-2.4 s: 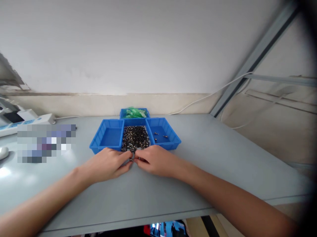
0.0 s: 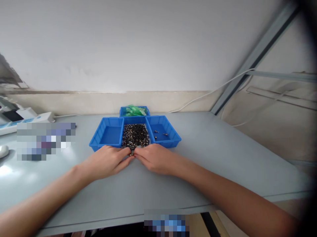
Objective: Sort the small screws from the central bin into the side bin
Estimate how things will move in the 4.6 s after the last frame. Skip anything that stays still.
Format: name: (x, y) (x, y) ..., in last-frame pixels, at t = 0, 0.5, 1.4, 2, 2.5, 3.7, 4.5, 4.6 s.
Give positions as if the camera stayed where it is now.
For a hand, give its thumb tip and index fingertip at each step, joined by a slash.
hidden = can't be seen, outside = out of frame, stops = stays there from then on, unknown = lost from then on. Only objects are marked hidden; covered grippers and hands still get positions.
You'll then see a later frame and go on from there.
left hand: (132, 158)/(125, 161) (130, 159)/(125, 159) (131, 158)/(130, 155) (130, 159)/(126, 161) (129, 159)/(127, 157) (130, 161)/(125, 162) stops

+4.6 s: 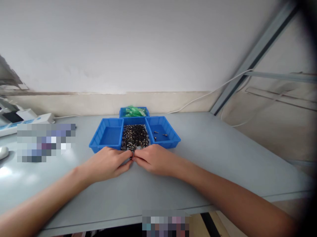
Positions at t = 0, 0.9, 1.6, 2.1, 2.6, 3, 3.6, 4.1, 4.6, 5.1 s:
small black and silver screw: (132, 158) (132, 157) (132, 157) (133, 156) (132, 155) (133, 155) (133, 156) (132, 157) (133, 155) (150, 126)
right hand: (136, 160)/(139, 164) (137, 161)/(140, 164) (137, 159)/(141, 162) (137, 158)/(140, 161) (138, 156)/(140, 159) (136, 157)/(138, 160) (141, 158)/(140, 163) (136, 158)/(139, 162) (137, 159)/(139, 161) (151, 130)/(154, 135)

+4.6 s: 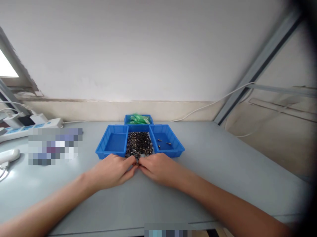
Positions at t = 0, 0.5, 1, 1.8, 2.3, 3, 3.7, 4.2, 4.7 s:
small black and silver screw: (138, 163) (154, 135) (163, 139) stops
left hand: (135, 168)/(130, 168) (132, 164)/(128, 166) (133, 167)/(129, 167) (133, 163)/(129, 163) (130, 163)/(129, 163) (132, 164)/(129, 164) (134, 168)/(131, 168) stops
right hand: (141, 167)/(143, 169) (156, 139)/(158, 144) (145, 163)/(145, 166) (141, 168)/(140, 167) (138, 162)/(136, 161) (139, 166)/(139, 164) (141, 168)/(140, 169) (138, 164)/(141, 169) (140, 164)/(142, 171)

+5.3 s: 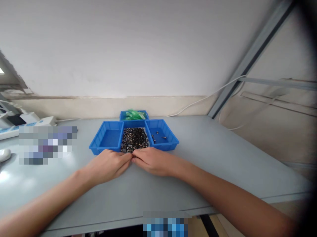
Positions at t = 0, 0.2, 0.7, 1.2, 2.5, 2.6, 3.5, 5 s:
left hand: (130, 161)/(126, 165) (130, 161)/(126, 165) (129, 161)/(126, 165) (130, 162)/(128, 159) stops

